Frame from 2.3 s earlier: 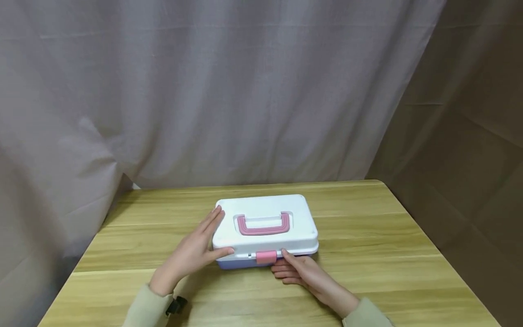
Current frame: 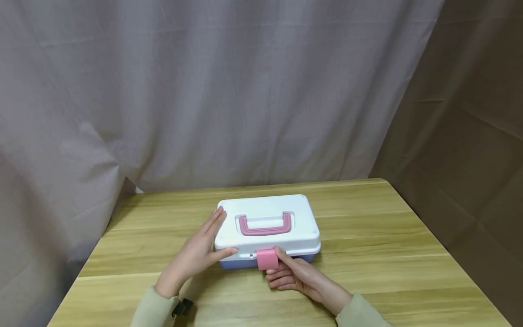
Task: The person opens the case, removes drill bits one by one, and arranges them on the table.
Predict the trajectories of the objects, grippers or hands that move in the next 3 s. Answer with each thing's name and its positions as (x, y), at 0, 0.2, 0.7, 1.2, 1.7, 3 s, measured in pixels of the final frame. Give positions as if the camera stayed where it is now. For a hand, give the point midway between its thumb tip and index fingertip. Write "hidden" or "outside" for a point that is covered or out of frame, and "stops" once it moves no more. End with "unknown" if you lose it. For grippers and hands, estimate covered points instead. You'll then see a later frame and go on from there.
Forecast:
left hand: (240, 229) (240, 229) (240, 229) (240, 229) (240, 229) (238, 201)
right hand: (280, 260) (280, 263) (283, 271) (281, 272) (280, 274) (280, 280)

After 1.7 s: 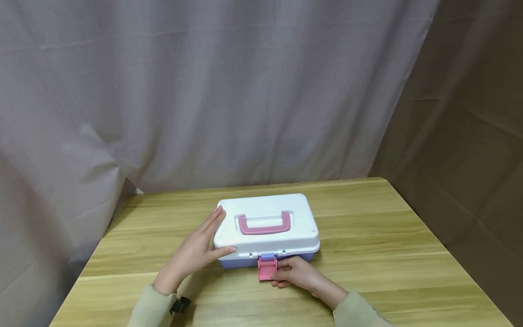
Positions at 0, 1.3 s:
left hand: (239, 228) (237, 200)

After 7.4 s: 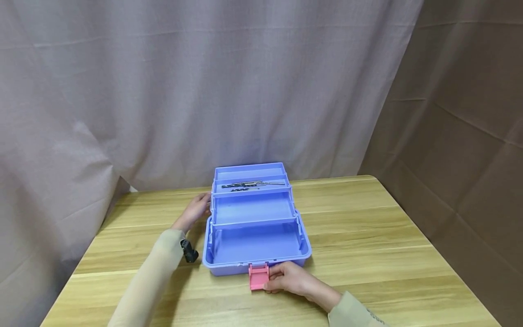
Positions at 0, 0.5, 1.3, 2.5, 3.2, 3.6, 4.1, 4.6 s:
left hand: (222, 193) (220, 196) (220, 209) (222, 237) (223, 237) unknown
right hand: (272, 283) (272, 283) (272, 283) (308, 271) (315, 229) (305, 225) unknown

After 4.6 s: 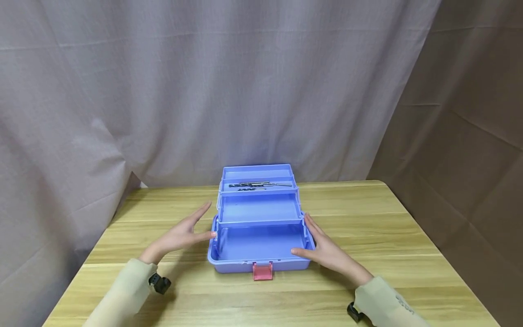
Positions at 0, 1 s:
left hand: (223, 216) (243, 174)

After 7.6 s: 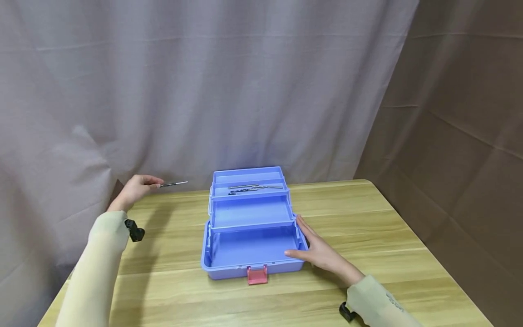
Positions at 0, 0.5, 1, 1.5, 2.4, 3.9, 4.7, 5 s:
black and silver drill bit: (172, 183) (176, 202) (179, 212) (180, 214) (179, 215) stops
left hand: (173, 183) (177, 201) (181, 212) (180, 214) stops

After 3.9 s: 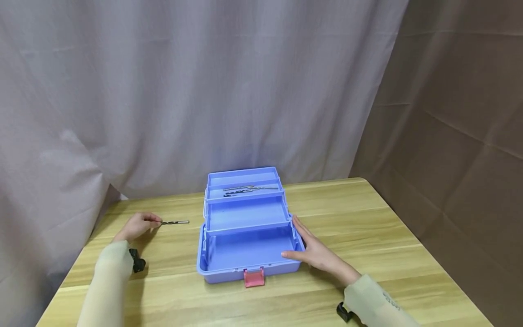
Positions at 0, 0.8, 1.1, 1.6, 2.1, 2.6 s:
left hand: (172, 222) (173, 223) (173, 221) (174, 207) (186, 194) (207, 183)

